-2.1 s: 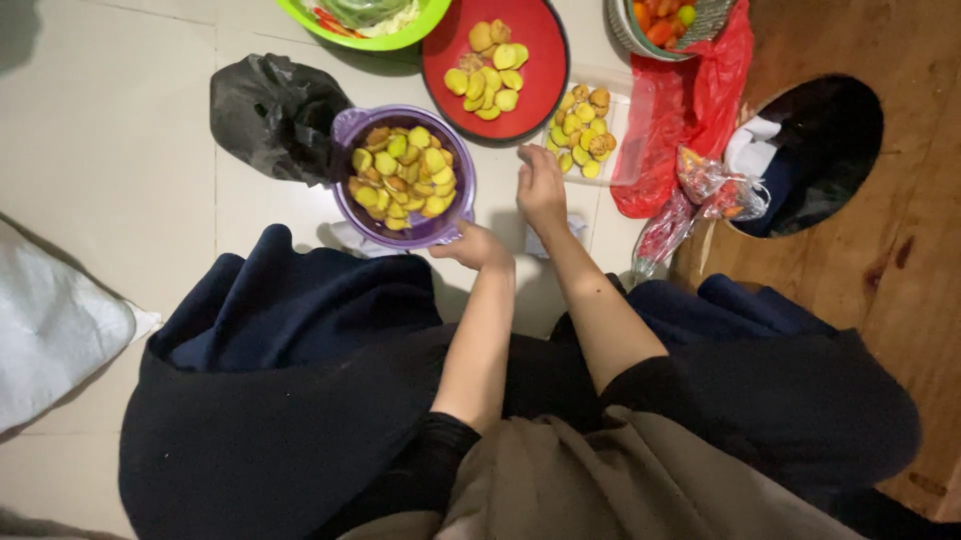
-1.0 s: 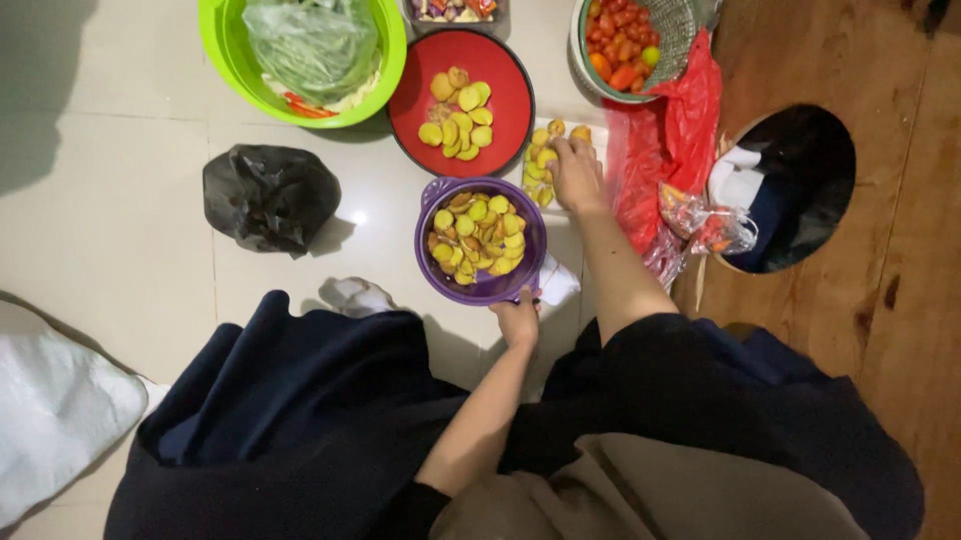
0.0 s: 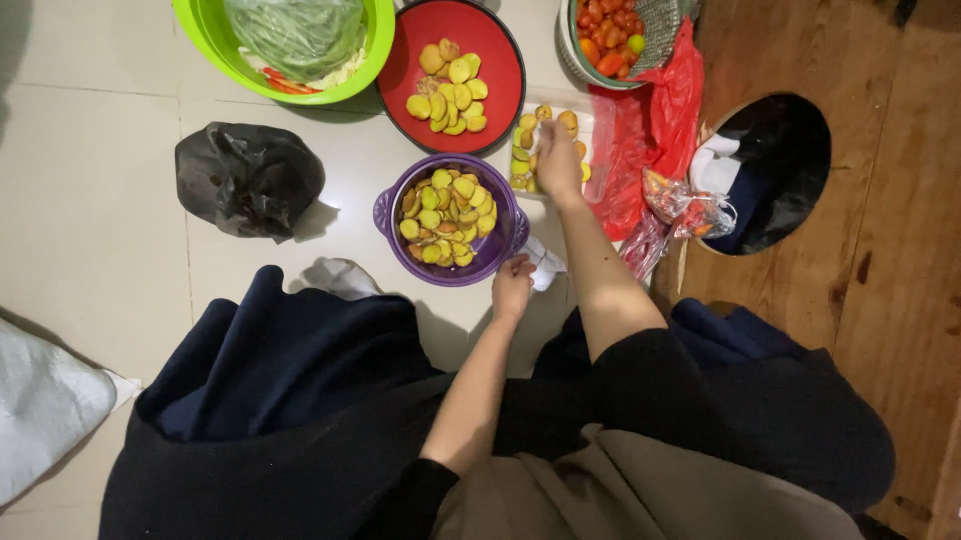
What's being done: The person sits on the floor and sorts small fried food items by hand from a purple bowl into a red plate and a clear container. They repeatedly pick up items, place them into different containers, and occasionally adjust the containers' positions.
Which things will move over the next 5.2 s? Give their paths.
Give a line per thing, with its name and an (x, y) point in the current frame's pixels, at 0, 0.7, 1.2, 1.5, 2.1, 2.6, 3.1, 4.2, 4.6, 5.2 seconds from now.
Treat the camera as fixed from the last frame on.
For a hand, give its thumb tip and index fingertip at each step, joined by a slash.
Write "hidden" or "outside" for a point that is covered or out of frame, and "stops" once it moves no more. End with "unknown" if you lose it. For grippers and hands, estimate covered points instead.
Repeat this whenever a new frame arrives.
browned food slice: hidden hidden hidden hidden hidden hidden hidden (466, 233) (556, 167) hidden
left hand: (528, 267)/(527, 258) (523, 263)/(526, 256) (525, 262)/(527, 256) (520, 260)/(526, 259) (455, 279)/(449, 277) (467, 267)/(458, 270) (462, 271)/(452, 276) (463, 277)/(463, 273) (463, 274)/(456, 267) (479, 261)/(471, 267)
right hand: (542, 137)/(544, 120) (558, 156)/(553, 130) (536, 133)/(528, 135) (477, 173)/(471, 167) (453, 240)/(454, 222) (441, 266)/(425, 246) (455, 220)/(451, 212) (472, 228)/(452, 212) (567, 171)/(561, 153) (450, 252)/(429, 237)

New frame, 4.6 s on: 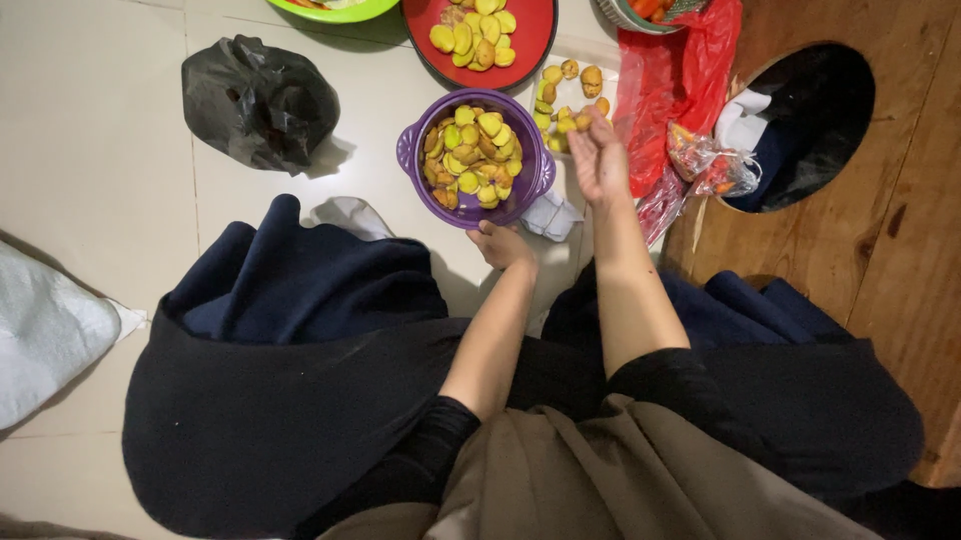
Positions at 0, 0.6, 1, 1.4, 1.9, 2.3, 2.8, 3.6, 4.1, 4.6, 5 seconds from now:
left hand: (480, 224)/(472, 218) (495, 215)/(485, 222) (490, 218)/(489, 221) (482, 224)/(480, 227) (483, 224)/(482, 223) (482, 223)/(489, 226) (472, 225)/(485, 228) (472, 226)/(484, 222) (500, 217)/(495, 226) (485, 221)/(478, 226) (483, 220)/(486, 225)
right hand: (594, 124)/(588, 108) (470, 199)/(450, 183) (465, 199)/(454, 185) (502, 198)/(485, 193) (489, 224)/(463, 198) (482, 216)/(457, 194) (487, 187)/(484, 187) (586, 115)/(584, 100) (463, 201)/(442, 191) (471, 186)/(456, 178) (460, 204)/(452, 186)

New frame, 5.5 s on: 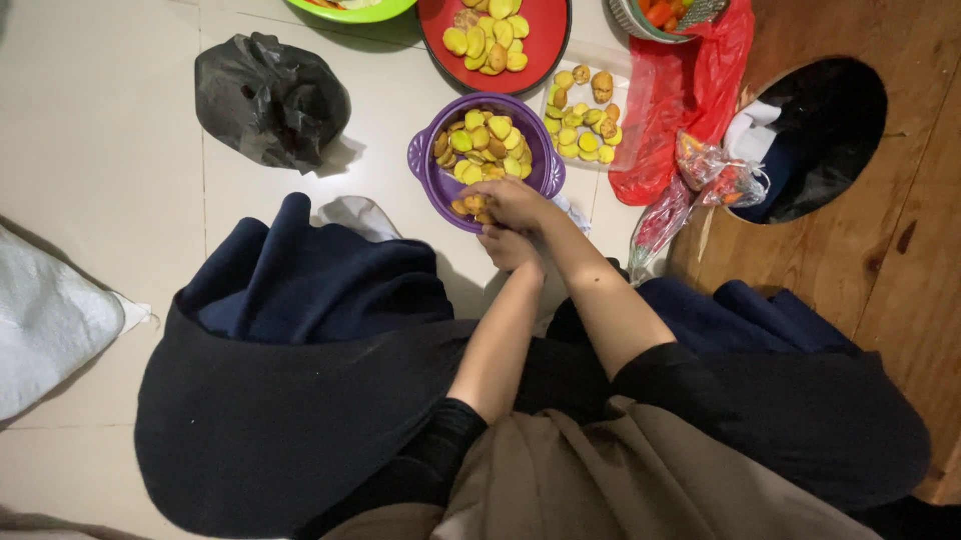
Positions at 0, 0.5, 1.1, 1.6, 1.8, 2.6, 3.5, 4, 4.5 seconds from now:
browned food slice: (475, 202) (488, 174) (502, 158) hidden hidden hidden hidden hidden hidden
yellow food slice: hidden hidden hidden (494, 166) (512, 149) (544, 137) hidden hidden hidden
right hand: (487, 205)/(464, 194) (490, 182)/(484, 163) (512, 171)/(499, 144) (495, 172)/(485, 154) (517, 156)/(507, 139) (544, 135)/(537, 124) (504, 163)/(489, 122) (488, 186)/(472, 183) (489, 156)/(484, 128)

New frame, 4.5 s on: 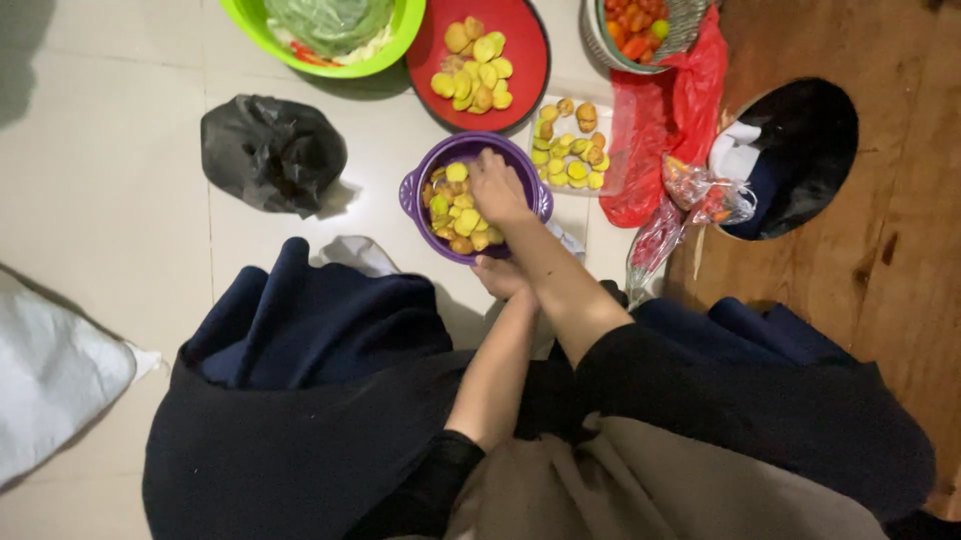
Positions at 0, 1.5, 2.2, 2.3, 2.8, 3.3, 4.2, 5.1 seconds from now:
right hand: (477, 190)/(471, 165) (621, 166)/(626, 155) (575, 154)/(565, 140) (601, 156)/(598, 135) (587, 165)/(585, 157) (553, 128)/(551, 121) (481, 195)/(464, 156) (455, 205)/(453, 187)

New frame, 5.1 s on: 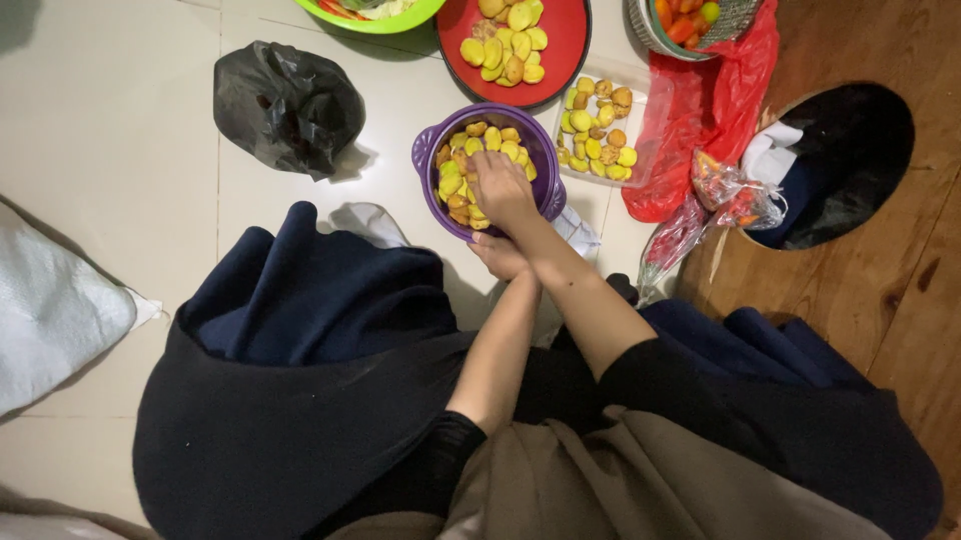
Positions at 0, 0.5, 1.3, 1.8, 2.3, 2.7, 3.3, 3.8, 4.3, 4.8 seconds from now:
yellow food slice: hidden hidden (497, 145) (496, 144) (475, 143) stops
right hand: (471, 183)/(471, 163) (492, 153)/(480, 144) (509, 155)/(506, 136) (521, 150)/(523, 134) (513, 181)/(513, 175) (513, 175)/(510, 147) (573, 123)/(602, 115) (523, 174)/(516, 151) (561, 137)/(565, 129) (534, 172)/(532, 165)

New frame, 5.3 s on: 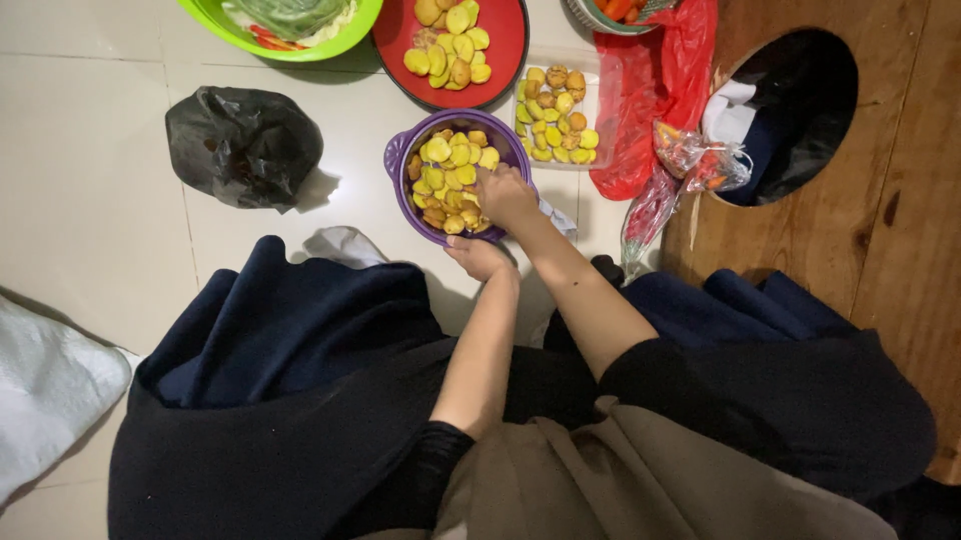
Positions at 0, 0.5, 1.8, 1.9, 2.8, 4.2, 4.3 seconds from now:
right hand: (480, 188)/(483, 178) (510, 160)/(513, 132) (489, 158)/(485, 155) (489, 159)/(490, 149) (549, 123)/(544, 120) (521, 193)/(517, 190) (526, 164)/(517, 162)

